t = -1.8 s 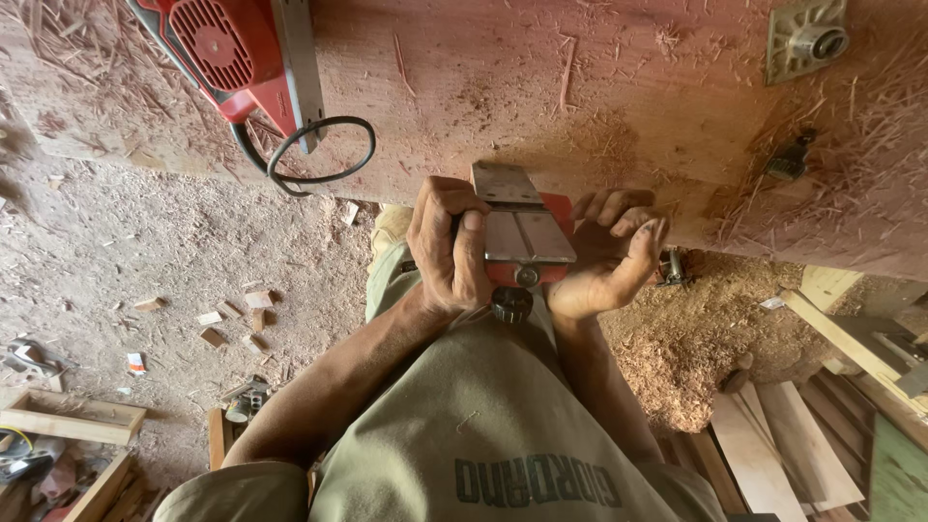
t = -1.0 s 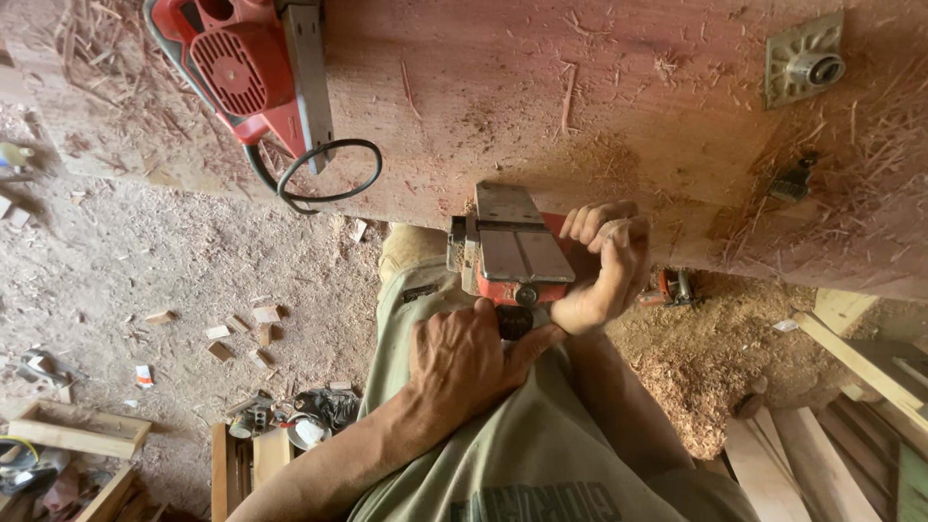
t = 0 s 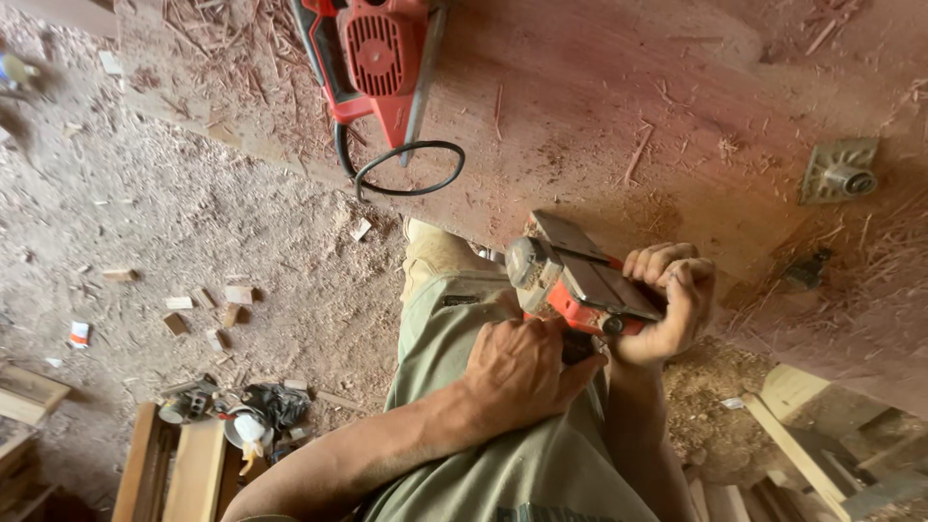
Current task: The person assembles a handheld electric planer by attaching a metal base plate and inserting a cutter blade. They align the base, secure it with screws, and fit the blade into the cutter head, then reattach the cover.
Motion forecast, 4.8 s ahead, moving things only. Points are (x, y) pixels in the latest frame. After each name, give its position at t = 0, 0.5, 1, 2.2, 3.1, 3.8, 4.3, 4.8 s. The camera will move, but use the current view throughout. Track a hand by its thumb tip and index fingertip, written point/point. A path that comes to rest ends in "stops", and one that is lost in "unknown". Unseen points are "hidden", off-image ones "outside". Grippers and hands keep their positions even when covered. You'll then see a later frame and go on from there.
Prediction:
red electric hand planer: (574, 283) (570, 281) (583, 282) (600, 284) (613, 271) (582, 298) (579, 298) (584, 303)
black round adjustment knob: (576, 347) (576, 347) (570, 346) (574, 345) (606, 336) (564, 360) (555, 361) (573, 370)
gray metal base plate with short post: (609, 289) (605, 289) (591, 287) (608, 286) (617, 269) (593, 304) stops
left hand: (599, 369)/(548, 348) (608, 369)/(545, 352) (580, 357)/(559, 344) (594, 363)/(600, 366) (576, 310)/(566, 234) (537, 310)/(547, 258) (533, 320)/(543, 262) (536, 327)/(542, 269)
right hand: (681, 275)/(674, 277) (676, 277)/(672, 276) (692, 289)/(669, 295) (693, 291)/(675, 286) (600, 340)/(615, 338) (544, 342)/(575, 340) (527, 357)/(561, 368) (556, 363)/(556, 351)

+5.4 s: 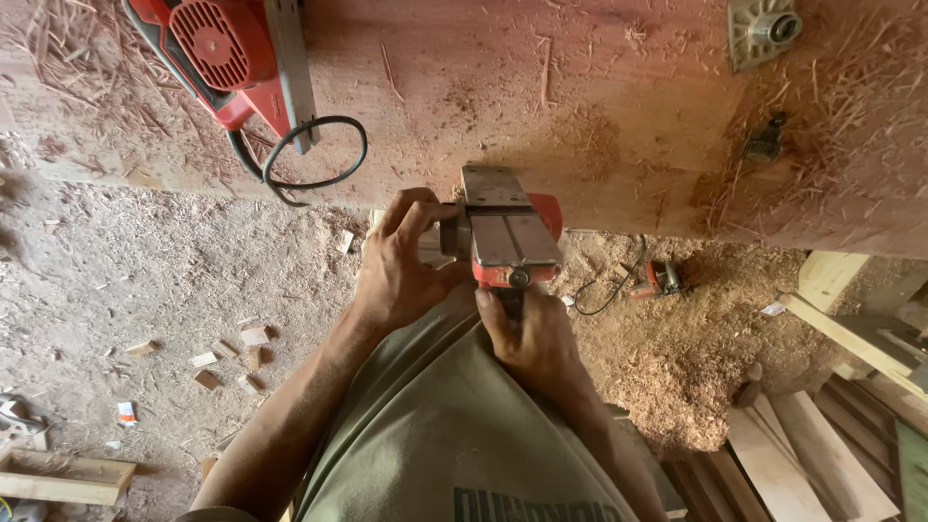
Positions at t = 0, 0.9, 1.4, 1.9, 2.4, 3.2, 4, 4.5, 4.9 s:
left hand: (471, 269)/(450, 206) (476, 264)/(443, 203) (477, 266)/(443, 203) (472, 265)/(442, 202) (490, 293)/(471, 228) (480, 278)/(481, 226) (485, 288)/(479, 233) (484, 287)/(460, 208) (485, 290)/(460, 209)
right hand: (485, 296)/(498, 296) (488, 292)/(495, 280) (489, 292)/(496, 281) (484, 292)/(496, 283) (517, 304)/(482, 290) (503, 312)/(492, 294) (498, 305)/(490, 315) (492, 312)/(486, 297) (523, 306)/(486, 296)

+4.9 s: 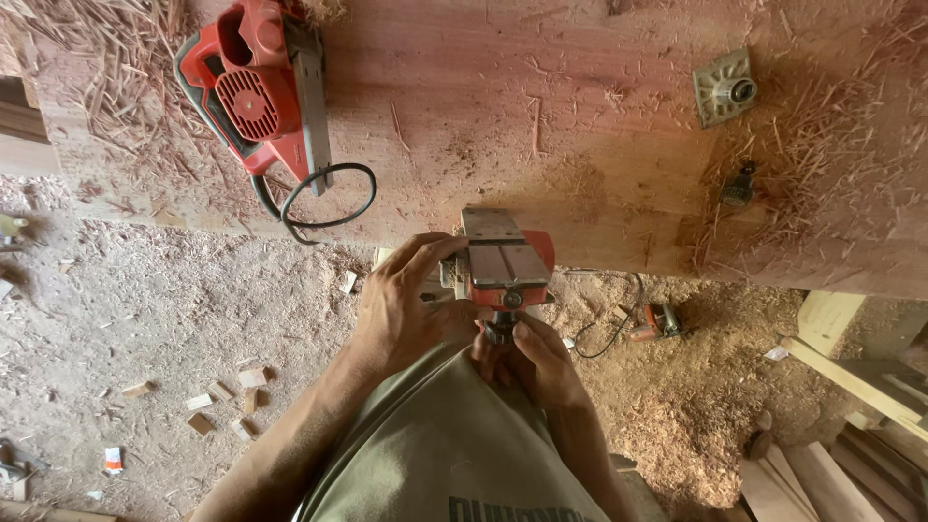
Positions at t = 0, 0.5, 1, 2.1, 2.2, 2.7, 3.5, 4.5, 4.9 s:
black round adjustment knob: (500, 331) (494, 326) (496, 321) (497, 321) (499, 323) (490, 329) (499, 318) (504, 318) (521, 310)
gray metal base plate with short post: (506, 264) (505, 262) (503, 261) (498, 258) (498, 260) (497, 261) (503, 246) (507, 250) (516, 241)
left hand: (485, 311)/(461, 238) (480, 307)/(461, 234) (477, 309)/(458, 243) (477, 314)/(445, 239) (477, 315)/(449, 245) (475, 325)/(446, 248) (478, 302)/(462, 237) (488, 286)/(490, 214) (480, 281)/(474, 210)
right hand: (520, 326)/(486, 319) (511, 324)/(484, 311) (501, 329)/(492, 309) (510, 325)/(491, 304) (472, 335)/(504, 313) (469, 321)/(504, 319) (480, 330)/(515, 306) (483, 331)/(520, 304) (520, 323)/(533, 295)

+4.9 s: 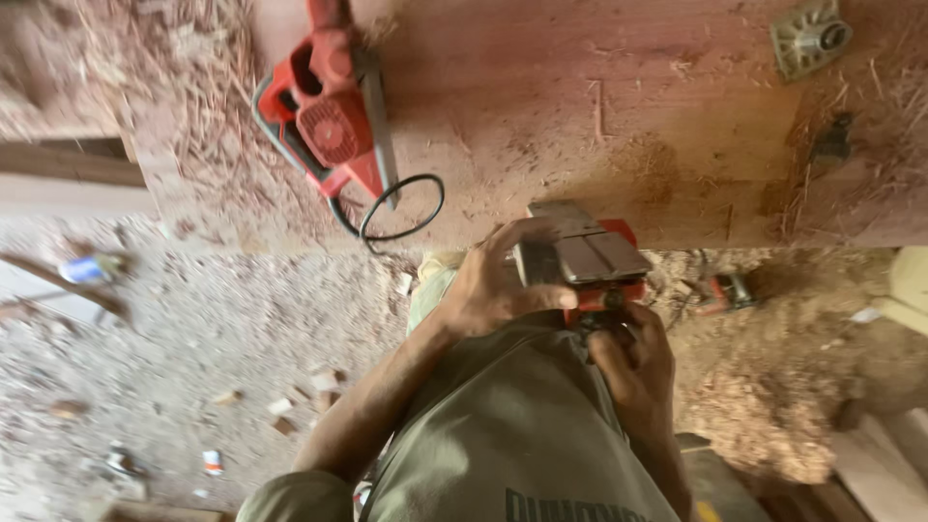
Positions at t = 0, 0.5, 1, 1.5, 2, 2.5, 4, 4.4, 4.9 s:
red electric hand planer: (584, 264) (581, 275) (602, 301) (584, 289) (573, 279) (568, 260) (547, 254) (550, 256) (545, 265)
black round adjustment knob: (605, 323) (581, 330) (573, 345) (605, 362) (617, 358) (605, 323) (606, 323) (617, 325) (688, 242)
gray metal base plate with short post: (599, 257) (575, 252) (609, 264) (586, 276) (582, 268) (580, 244) (546, 206) (530, 173) (525, 142)
dark square spacer plate with hole: hidden hidden hidden hidden hidden hidden hidden (533, 175) (528, 144)
left hand: (567, 301)/(550, 227) (496, 299)/(528, 221) (607, 289)/(613, 227) (599, 307)/(625, 275) (590, 289)/(620, 262) (574, 268)/(609, 231) (542, 230)/(565, 183) (505, 146)/(544, 140) (522, 102)/(537, 116)
right hand: (606, 338)/(616, 307) (601, 332)/(599, 315) (576, 340)/(638, 306) (552, 318)/(646, 300) (558, 339)/(651, 312) (600, 329)/(615, 305) (570, 320)/(590, 303) (578, 322)/(603, 303) (682, 246)/(683, 230)

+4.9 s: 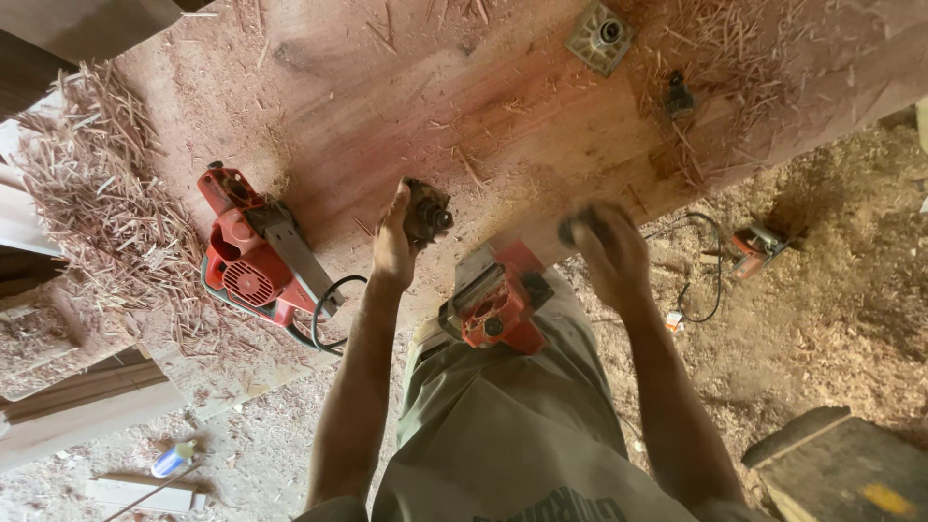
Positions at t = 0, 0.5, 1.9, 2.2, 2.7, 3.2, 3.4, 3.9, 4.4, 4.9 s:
black round adjustment knob: (574, 231) (547, 162) (557, 154) stops
gray metal base plate with short post: (425, 212) (443, 214) (484, 220) (470, 217) (477, 210) (471, 193) (478, 179) (477, 152) (478, 138) (478, 138)
dark square spacer plate with hole: (428, 212) (445, 210) (481, 214) (471, 212) (482, 218) (492, 199) (496, 190) (568, 145) (619, 127) (658, 114)
left hand: (401, 187)/(429, 188) (422, 195)/(450, 165) (470, 183)/(482, 173) (464, 188)/(479, 176) (470, 168)/(499, 183) (456, 146)/(492, 165) (466, 140)/(499, 154) (459, 127)/(453, 138) (590, 56)/(595, 18) (589, 59)/(614, 19)
right hand: (582, 234)/(580, 221) (538, 169)/(549, 135) (461, 245)/(478, 189) (474, 234)/(473, 201) (500, 201)/(488, 191) (514, 173)/(508, 170) (521, 166)/(515, 165) (596, 126)/(584, 129) (655, 112)/(642, 112) (700, 100)/(683, 100)

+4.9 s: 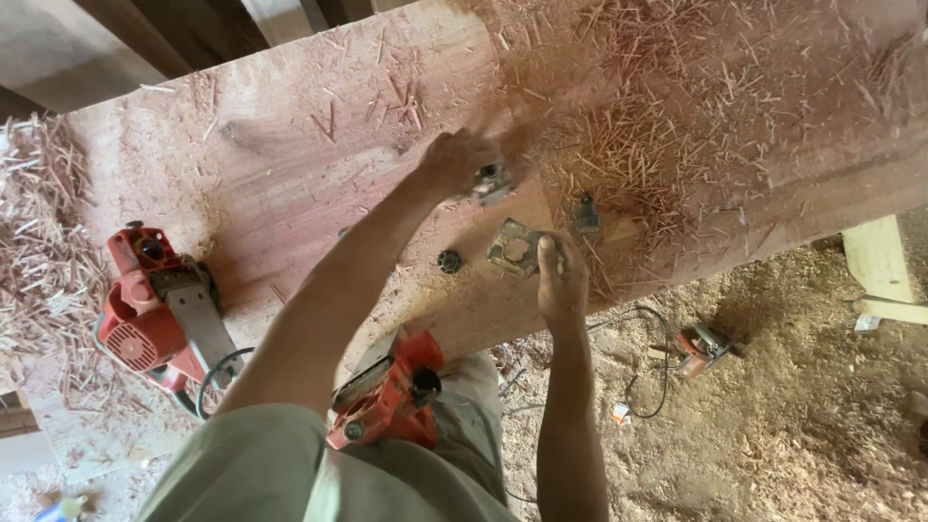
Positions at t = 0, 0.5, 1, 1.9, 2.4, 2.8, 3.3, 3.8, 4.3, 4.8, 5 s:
dark square spacer plate with hole: (516, 248) (455, 203) (452, 199) (449, 205) (452, 208) (457, 199) (397, 259) (316, 299) (268, 324) (313, 322) (332, 348)
ribbed metal base plate with tall post: (490, 180) (452, 204) (455, 202) (453, 209) (456, 209) (465, 196) (414, 246) (336, 284) (275, 312) (325, 321) (347, 345)
left hand: (481, 189)/(502, 160) (425, 196)/(441, 192) (436, 194)/(432, 198) (448, 217)/(430, 189) (441, 201)/(426, 186) (426, 210)/(426, 189) (351, 273)/(362, 241) (273, 298)/(304, 267) (239, 310)/(252, 291) (290, 321)/(297, 308) (320, 366)/(328, 343)
right hand: (547, 242)/(540, 238) (474, 188)/(472, 191) (468, 179)/(468, 171) (465, 208)/(465, 197) (472, 205)/(477, 200) (482, 191)/(480, 180) (429, 257)/(428, 255) (357, 323)/(350, 293) (322, 359)/(310, 333) (405, 376)/(401, 356) (417, 397)/(414, 376)

